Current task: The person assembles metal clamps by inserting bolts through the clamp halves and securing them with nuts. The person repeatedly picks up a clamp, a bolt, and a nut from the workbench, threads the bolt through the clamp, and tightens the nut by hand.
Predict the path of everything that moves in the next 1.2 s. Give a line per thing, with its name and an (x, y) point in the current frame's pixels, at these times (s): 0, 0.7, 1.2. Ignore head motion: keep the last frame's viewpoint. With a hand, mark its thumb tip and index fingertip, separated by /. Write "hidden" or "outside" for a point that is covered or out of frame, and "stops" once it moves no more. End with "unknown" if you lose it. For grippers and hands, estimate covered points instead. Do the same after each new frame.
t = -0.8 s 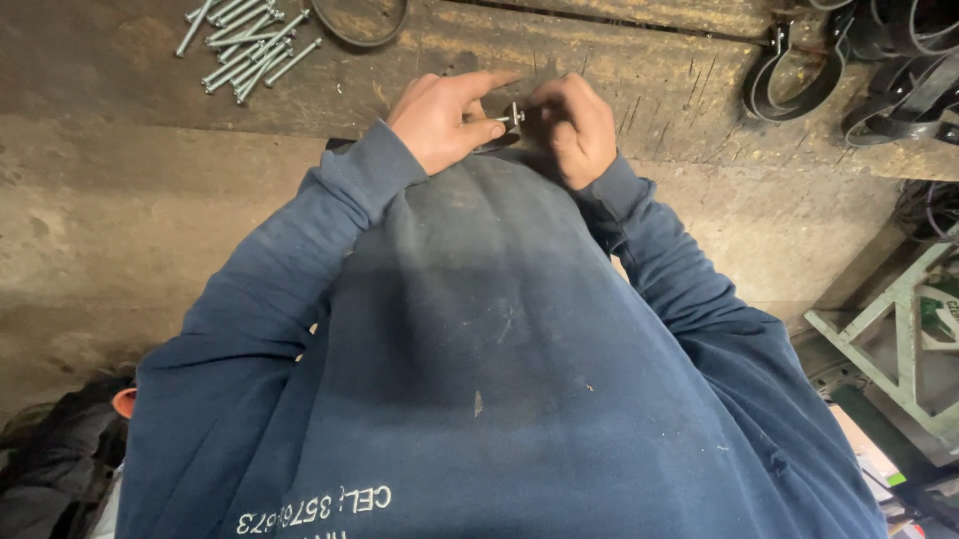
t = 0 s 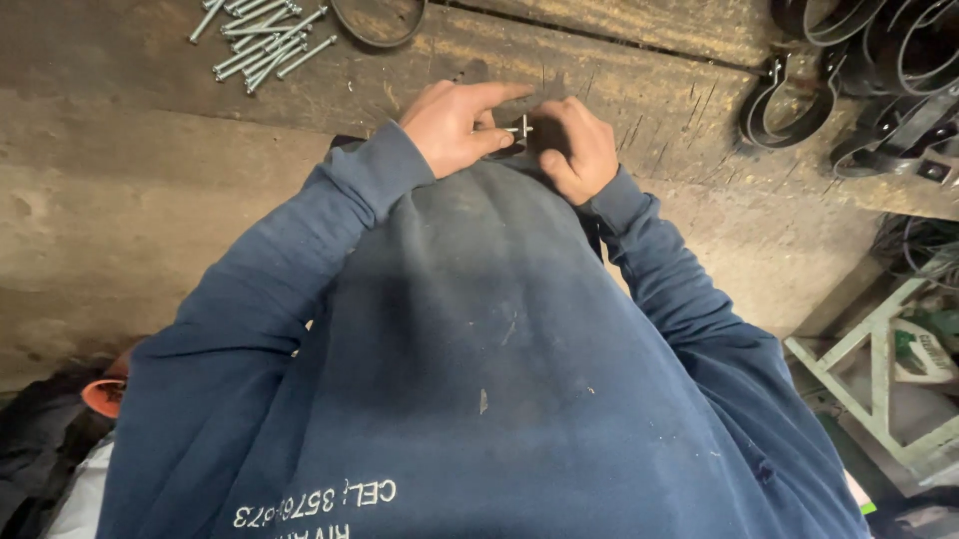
silver bolt: (514, 130) (504, 110) (505, 121)
left hand: (507, 139)/(527, 84) (460, 140)/(465, 96) (468, 143)/(470, 103)
right hand: (540, 160)/(539, 113) (547, 115)/(549, 114) (545, 115)/(546, 114)

